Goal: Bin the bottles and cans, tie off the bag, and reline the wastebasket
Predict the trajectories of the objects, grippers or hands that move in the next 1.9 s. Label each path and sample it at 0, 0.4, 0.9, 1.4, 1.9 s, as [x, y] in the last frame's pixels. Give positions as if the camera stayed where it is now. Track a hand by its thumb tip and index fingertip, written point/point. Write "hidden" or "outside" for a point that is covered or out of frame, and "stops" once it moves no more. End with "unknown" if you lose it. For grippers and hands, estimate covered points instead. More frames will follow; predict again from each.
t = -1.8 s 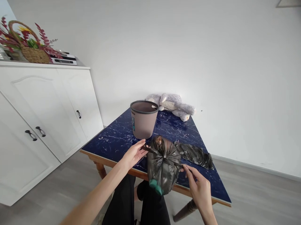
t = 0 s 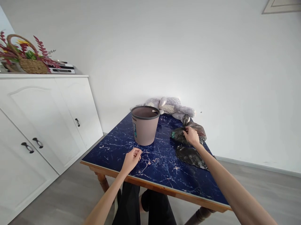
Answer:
mauve plastic wastebasket: [145, 126] [145, 126] [145, 126] [144, 125] [152, 128]
left hand: [142, 151]/[142, 154] [142, 151]/[142, 154] [132, 141]/[131, 140] [129, 127]/[135, 128] [134, 137]/[136, 138]
right hand: [185, 130]/[185, 128] [172, 161]/[170, 152] [177, 161]/[176, 156] [176, 161]/[173, 154] [170, 175]/[168, 164]

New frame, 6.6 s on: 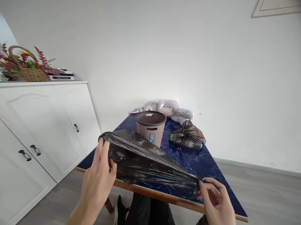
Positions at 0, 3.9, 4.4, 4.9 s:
mauve plastic wastebasket: [151, 128] [148, 168] [154, 169] [153, 156]
empty black bin liner: [143, 162] [191, 170] [173, 152] [156, 134]
left hand: [111, 158]/[110, 138] [173, 213]/[173, 222] [161, 174]/[163, 171] [158, 167]/[164, 165]

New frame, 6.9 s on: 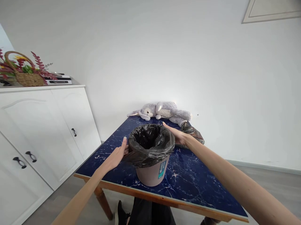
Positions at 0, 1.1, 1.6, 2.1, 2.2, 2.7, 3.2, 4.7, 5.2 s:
tied full black trash bag: [191, 133] [191, 133] [191, 133] [191, 133] [191, 133] [191, 133] [191, 133] [191, 133] [178, 135]
mauve plastic wastebasket: [151, 157] [154, 157] [180, 155] [207, 152] stops
empty black bin liner: [150, 144] [155, 149] [182, 146] [212, 144] stops
left hand: [127, 140]/[129, 154] [139, 184]/[134, 153] [137, 174]/[136, 157] [137, 171]/[136, 158] [137, 171]/[137, 158] [134, 167]/[135, 157] [133, 164]/[133, 156] stops
right hand: [162, 122]/[154, 132] [171, 137]/[168, 125] unknown

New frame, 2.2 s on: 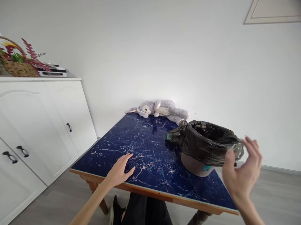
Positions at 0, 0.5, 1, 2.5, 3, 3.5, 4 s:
tied full black trash bag: [176, 136] [176, 136] [176, 136] [176, 136] [177, 133] [168, 138] [157, 145]
left hand: [134, 167]/[134, 155] [132, 163]/[132, 154] [130, 161]/[130, 153] stops
right hand: [228, 151]/[242, 140] [168, 167]/[166, 171] [169, 169]/[166, 173] [168, 168]/[166, 166] [168, 144]/[171, 136] unknown

